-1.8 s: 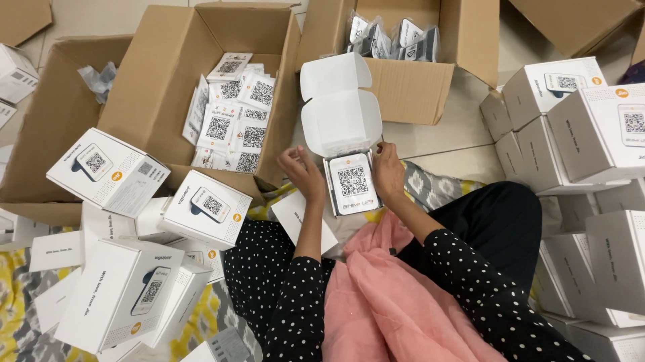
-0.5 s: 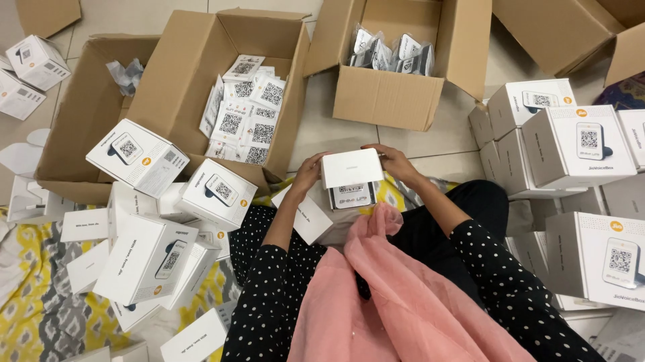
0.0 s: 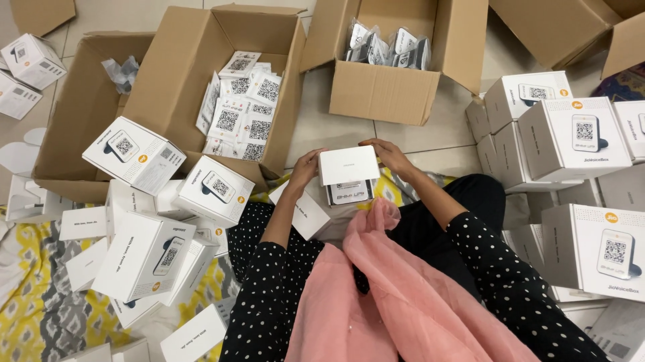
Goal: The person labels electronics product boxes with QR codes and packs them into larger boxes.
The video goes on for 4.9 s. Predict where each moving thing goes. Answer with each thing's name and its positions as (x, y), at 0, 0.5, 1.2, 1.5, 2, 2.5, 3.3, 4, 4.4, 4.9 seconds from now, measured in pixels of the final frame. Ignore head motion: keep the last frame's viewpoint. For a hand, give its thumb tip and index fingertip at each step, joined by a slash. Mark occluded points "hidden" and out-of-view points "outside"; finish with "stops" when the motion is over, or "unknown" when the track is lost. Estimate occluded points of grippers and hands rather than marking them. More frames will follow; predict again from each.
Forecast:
white product box: (349, 179) (348, 180) (344, 180) (339, 161) (342, 155) (345, 153) (346, 169) (468, 101) (635, 16) outside
left hand: (318, 153)/(327, 150) (329, 158)/(325, 158) (333, 175)/(328, 176) (322, 147)/(311, 159) (321, 120)/(321, 143) (328, 139)/(322, 138) (324, 147)/(320, 153) (410, 89)/(413, 96) (552, 6)/(538, 28) (557, 19)/(555, 32)
right hand: (373, 145)/(361, 145) (358, 156)/(361, 152) (353, 174)/(367, 171) (352, 145)/(362, 147) (351, 121)/(360, 131) (358, 140)/(363, 134) (367, 148)/(362, 147) (458, 109)/(477, 96) (590, 58)/(615, 48) (589, 22)/(633, 6)

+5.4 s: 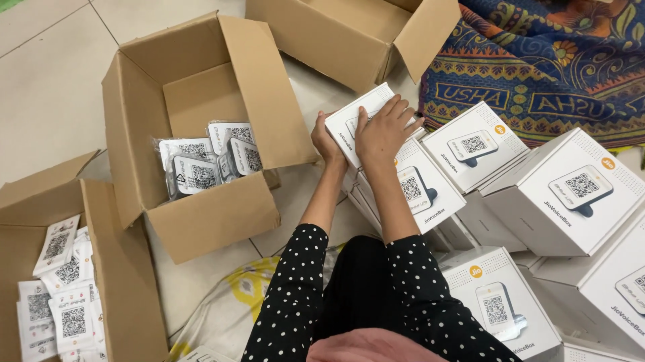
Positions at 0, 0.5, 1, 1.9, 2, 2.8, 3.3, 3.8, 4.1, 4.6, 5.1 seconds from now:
white product box: (371, 126) (367, 135) (358, 175) (300, 300) stops
white product box: (202, 357) (202, 357) (202, 357) (233, 354) (233, 345) (227, 316) (230, 318) (237, 315) (233, 322) (236, 328) (238, 313)
left hand: (318, 113)/(339, 112) (318, 129)/(331, 128) (305, 153)/(311, 152) (189, 330)/(189, 330) (191, 325)/(195, 326) (172, 336)/(192, 310) (229, 359)/(200, 314) outside/(191, 330) (217, 350)/(190, 321) (223, 348)/(206, 323) (245, 353)/(231, 329)
right hand: (361, 110)/(400, 96) (355, 116)/(395, 104) (353, 130)/(390, 111) outside/(180, 350) outside/(184, 339) (199, 353)/(201, 308) outside/(192, 338) (197, 346)/(199, 330) (183, 359)/(185, 347) outside/(176, 346) (162, 343)/(163, 323)

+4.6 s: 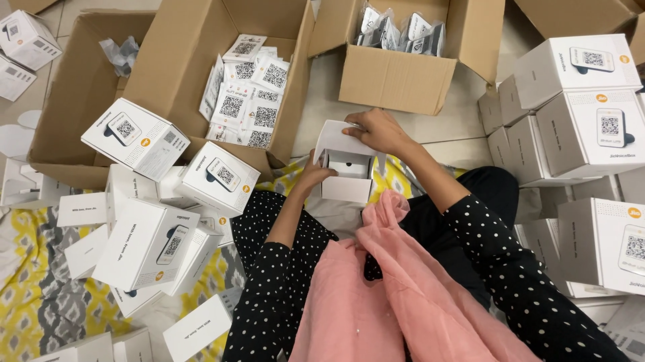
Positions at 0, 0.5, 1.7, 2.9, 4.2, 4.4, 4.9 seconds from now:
left hand: (337, 171)/(326, 151) (336, 195)/(329, 175) (343, 189)/(331, 179) (337, 179)/(341, 159) (339, 171)/(343, 158) (338, 172)/(344, 160) (340, 180)/(343, 159)
right hand: (345, 132)/(348, 122) (348, 109)/(352, 98) (359, 186)/(346, 151) (363, 198)/(352, 189) (348, 170)/(359, 156) (348, 172)/(359, 156) (360, 172)/(355, 152)

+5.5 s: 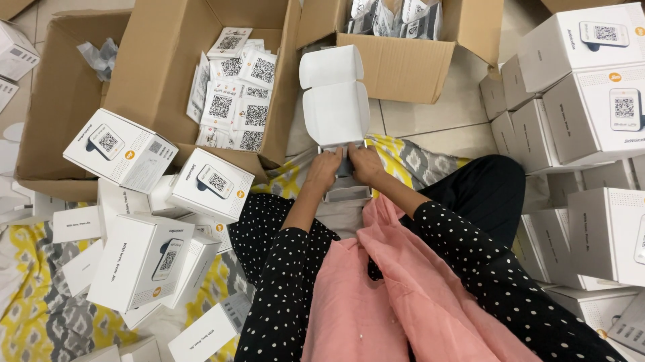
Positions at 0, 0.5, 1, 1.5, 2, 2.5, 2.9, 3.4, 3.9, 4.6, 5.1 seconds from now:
white product box: (343, 161) (342, 162) (342, 162) (342, 163) (341, 161) (338, 155) (338, 150) (337, 150) (338, 147) stops
left hand: (329, 171)/(338, 156) (330, 174)/(337, 157) (331, 170)/(338, 157) (333, 170)/(340, 159) (326, 159)/(326, 146) (337, 182)/(329, 146) (341, 176)/(314, 148) (342, 174)/(310, 153) (335, 170)/(308, 148) (335, 166)/(321, 162) (327, 162)/(315, 149)
right hand: (356, 173)/(353, 154) (353, 175)/(351, 150) (359, 174)/(347, 154) (359, 170)/(353, 156) (360, 182)/(361, 179) (356, 151)/(355, 136) (360, 170)/(370, 133) (361, 168)/(364, 132) (363, 162)/(368, 133) (357, 159)/(369, 153) (359, 158)/(376, 146)

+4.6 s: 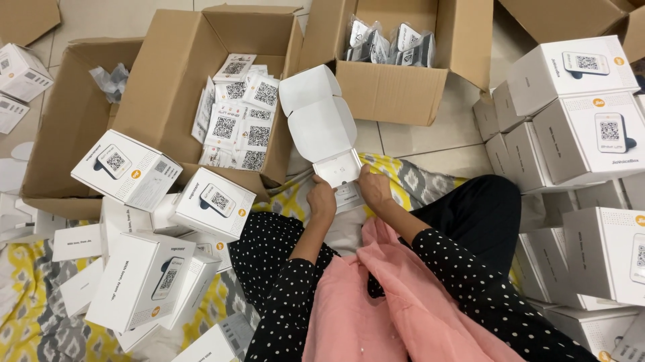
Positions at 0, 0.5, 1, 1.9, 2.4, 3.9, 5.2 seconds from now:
white product box: (337, 166) (338, 165) (334, 150) (334, 150) (334, 150) (341, 169) (341, 174)
QR code speaker device: (413, 45) (413, 45) (413, 45) (420, 39) (445, 33) (348, 184) (347, 188)
left hand: (333, 187)/(320, 183) (326, 183)/(314, 170) (402, 96)/(396, 88) (426, 64)/(416, 37) (441, 61)/(462, 26) (354, 204)/(335, 176) (327, 179)/(321, 166)
right hand: (355, 180)/(367, 175) (356, 179)/(373, 168) (412, 82)/(422, 67) (421, 69)/(437, 61) (440, 91)/(452, 61) (345, 164)/(352, 173) (341, 190)/(337, 172)

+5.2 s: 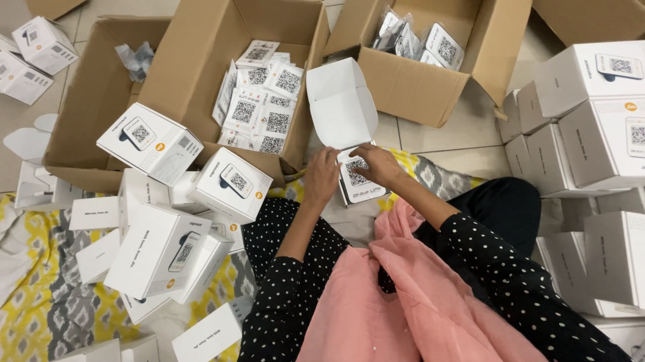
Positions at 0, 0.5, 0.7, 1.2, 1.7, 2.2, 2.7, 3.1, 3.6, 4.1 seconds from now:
white product box: (355, 161) (358, 147) (358, 147) (358, 147) (358, 147) (358, 147) (366, 155) stops
QR code card in plastic sleeve: (243, 111) (243, 111) (243, 111) (244, 111) (243, 64) (371, 127) (364, 139) stops
left hand: (341, 163)/(337, 151) (275, 136)/(261, 131) (275, 126)/(261, 119) (278, 129)/(251, 111) (238, 94)/(243, 91) (351, 138)/(349, 133) (346, 147)/(344, 150) (345, 148)/(343, 151) (347, 141)/(343, 141) (349, 139)/(345, 139)
right hand: (354, 174)/(352, 156) (274, 141)/(283, 141) (279, 138)/(283, 138) (277, 134)/(274, 133) (261, 124)/(257, 103) (386, 126)/(386, 128) (381, 138)/(383, 138) (381, 138)/(384, 135) (383, 134)/(384, 133) (385, 132)/(386, 131)

